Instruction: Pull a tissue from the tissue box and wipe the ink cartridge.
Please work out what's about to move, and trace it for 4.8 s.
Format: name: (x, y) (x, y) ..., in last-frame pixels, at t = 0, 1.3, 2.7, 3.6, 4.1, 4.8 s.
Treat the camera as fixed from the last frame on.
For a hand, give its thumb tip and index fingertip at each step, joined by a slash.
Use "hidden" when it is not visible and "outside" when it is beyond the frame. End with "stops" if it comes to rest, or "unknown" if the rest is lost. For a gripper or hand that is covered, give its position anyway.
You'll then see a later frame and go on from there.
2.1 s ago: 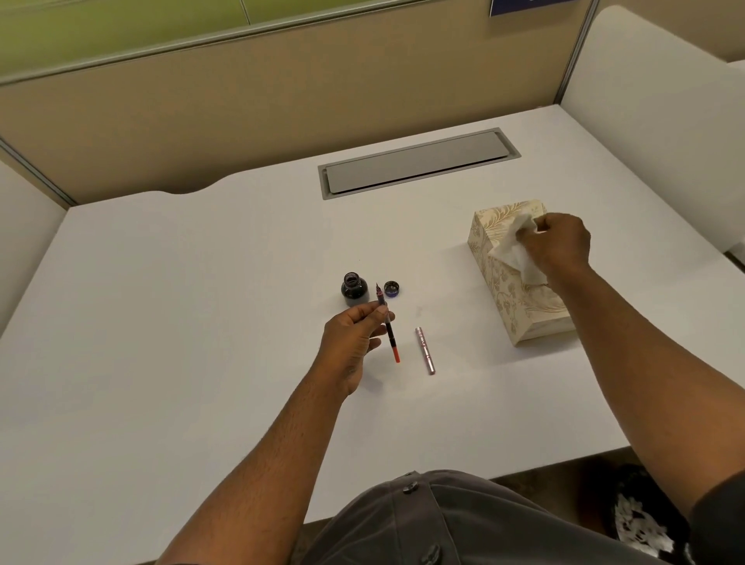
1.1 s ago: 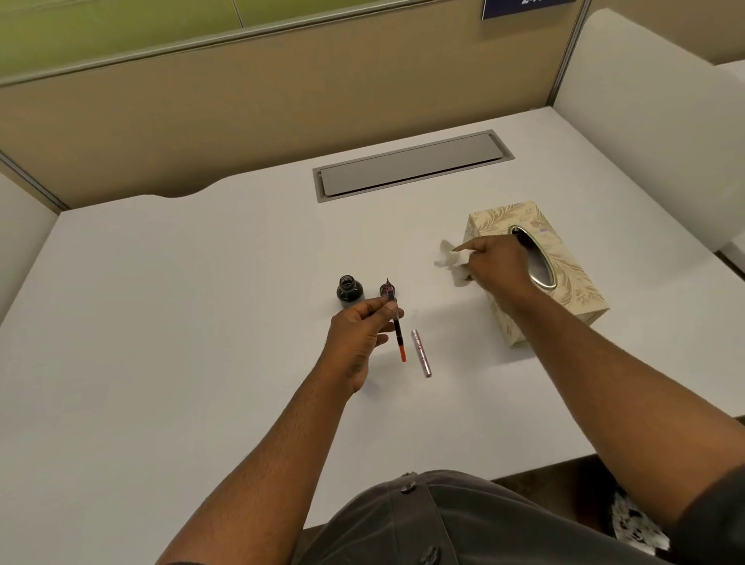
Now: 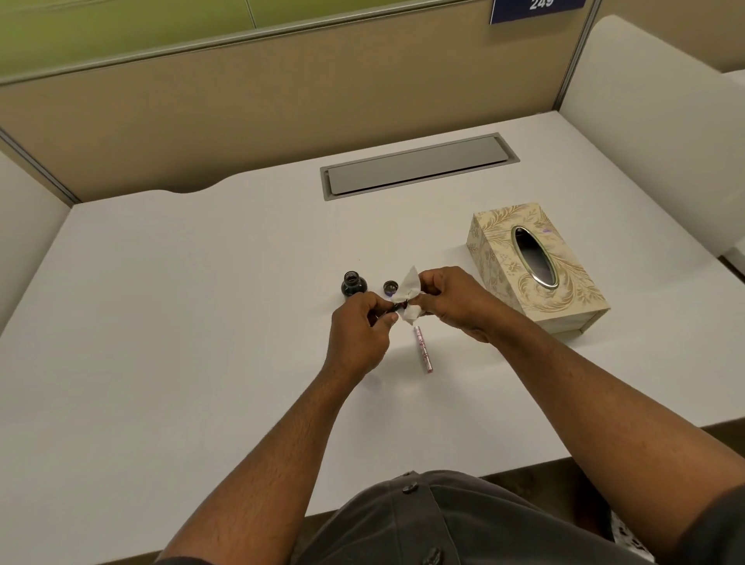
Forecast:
ink cartridge with pink nib: (391, 309) hidden (382, 302) (385, 306) (378, 300) (383, 321)
left hand: (391, 313)/(390, 309) (364, 329)/(380, 321) (389, 306)/(382, 299) (380, 311)/(379, 313) (351, 312)/(362, 309) (389, 301)/(391, 297)
right hand: (407, 302)/(401, 299) (411, 309)/(410, 310) (408, 301)/(403, 304) (400, 302)/(393, 302) (414, 286)/(404, 285) (406, 279)/(402, 276)

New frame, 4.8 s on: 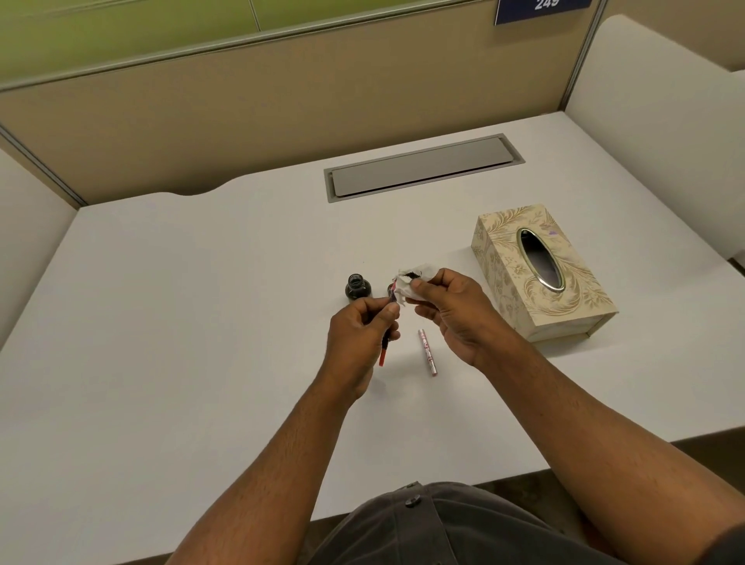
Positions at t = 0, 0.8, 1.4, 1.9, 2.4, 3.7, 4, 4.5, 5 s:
white tissue: (411, 283) (425, 274) (398, 283) (392, 287) (402, 303) (389, 296) (393, 289) (395, 286) (401, 282)
ink cartridge with pink nib: (388, 325) (366, 317) (382, 297) (383, 296) (385, 300) (375, 298) stops
left hand: (394, 305)/(396, 301) (367, 299)/(376, 299) (370, 299)/(381, 292) (374, 299)/(385, 290) (372, 312)/(378, 300) (363, 303)/(370, 297) (364, 303)/(369, 294) (369, 305)/(369, 294) (369, 307)/(369, 292)
right hand: (411, 283)/(407, 280) (425, 272)/(429, 265) (401, 273)/(393, 282) (393, 282)/(390, 282) (401, 287)/(400, 296) (391, 287)/(389, 286) (399, 277)/(399, 279) (391, 284)/(392, 283) (392, 274)/(394, 273)

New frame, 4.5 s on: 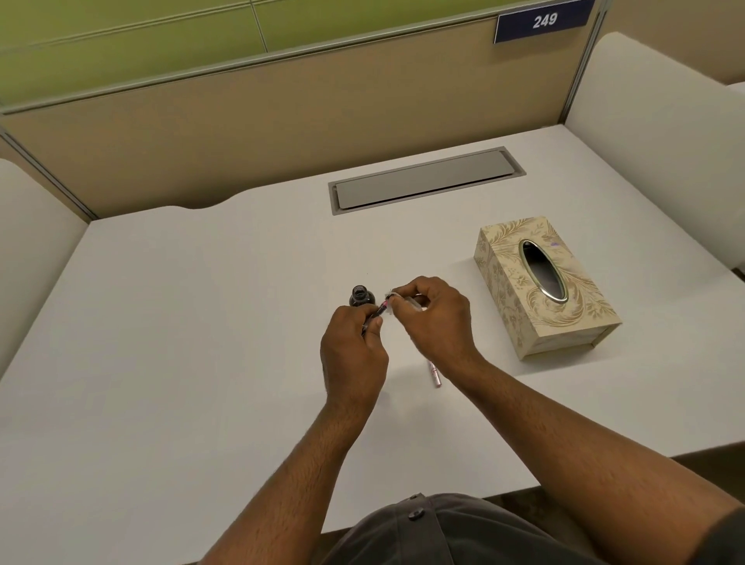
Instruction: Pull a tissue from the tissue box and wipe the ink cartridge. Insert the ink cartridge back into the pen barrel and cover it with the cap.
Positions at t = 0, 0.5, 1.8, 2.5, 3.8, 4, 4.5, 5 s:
white tissue: (398, 298) (404, 293) (396, 305) (399, 304) (381, 339) (377, 343) (377, 347) (362, 328)
ink cartridge with pink nib: (377, 311) (378, 311) (383, 300) (360, 329) (375, 345) (370, 348) (370, 352) (357, 333)
silver-pink pen barrel: (434, 373) (434, 373) (434, 373) (434, 373) (434, 373) (434, 373) (430, 363) (396, 366)
left hand: (373, 317)/(373, 306) (373, 318)/(373, 304) (368, 312)/(372, 310) (366, 313)/(364, 306) (371, 327)/(387, 322) (368, 330)/(380, 326) (372, 336)/(381, 333) (355, 316)/(364, 312)
right hand: (394, 295)/(395, 295) (395, 286)/(397, 285) (397, 297)/(391, 292) (404, 303)/(402, 296) (437, 326)/(421, 317) (463, 326)/(445, 316) (425, 353)/(441, 360) (394, 370)/(400, 373)

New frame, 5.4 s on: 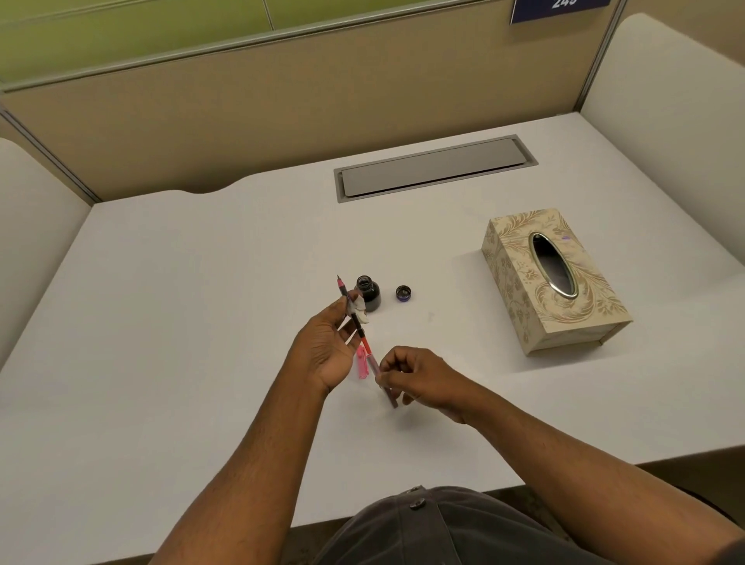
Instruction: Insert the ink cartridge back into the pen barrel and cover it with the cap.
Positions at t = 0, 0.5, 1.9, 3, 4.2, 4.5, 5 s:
white tissue: (359, 310) (365, 315) (369, 309) (376, 315) (379, 316) (381, 319) (382, 324)
ink cartridge with pink nib: (354, 318) (359, 321) (364, 302) (368, 307) (368, 309) stops
silver-pink pen barrel: (381, 379) (379, 368) (376, 331) (379, 332) (380, 339) (382, 346) (381, 359)
left hand: (354, 301)/(361, 295) (360, 306)/(368, 304) (364, 308)/(377, 304) (367, 311)/(380, 305) (368, 316)/(382, 309) (371, 314)/(385, 311) (373, 319)/(387, 315)
right hand: (377, 379)/(380, 379) (377, 365)/(379, 368) (376, 339)/(372, 351) (377, 333)/(374, 343) (374, 333)/(375, 348) (384, 318)/(368, 349) (375, 330)/(365, 350)

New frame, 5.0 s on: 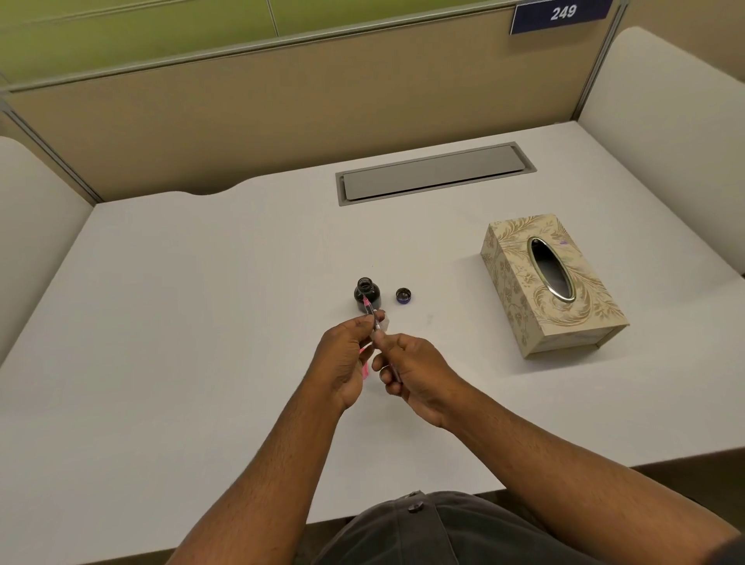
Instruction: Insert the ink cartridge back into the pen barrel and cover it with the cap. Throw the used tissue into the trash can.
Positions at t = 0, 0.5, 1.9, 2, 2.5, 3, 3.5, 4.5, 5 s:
white tissue: (383, 324) (389, 330) (333, 358) (332, 358) (334, 358) (358, 342) (397, 337) (648, 519) outside
ink cartridge with pink nib: (371, 315) (377, 321) (406, 344) (406, 343) (408, 343) (408, 343) (408, 343) (408, 343) hidden
silver-pink pen barrel: (385, 351) (390, 366) (410, 368) (410, 368) (417, 381) (417, 381) (417, 381) (417, 381) hidden
left hand: (374, 319)/(387, 316) (381, 330)/(395, 327) (339, 356)/(338, 344) (339, 356)/(338, 344) (342, 357)/(342, 343) (349, 350)/(365, 335) (393, 340)/(388, 331) (640, 517)/(651, 513) outside
right hand: (375, 330)/(366, 350) (381, 335)/(368, 357) (407, 359)/(415, 358) (407, 359)/(417, 358) (400, 361)/(418, 361) (391, 349)/(405, 336) (396, 343)/(406, 330) (632, 516)/(644, 515) outside

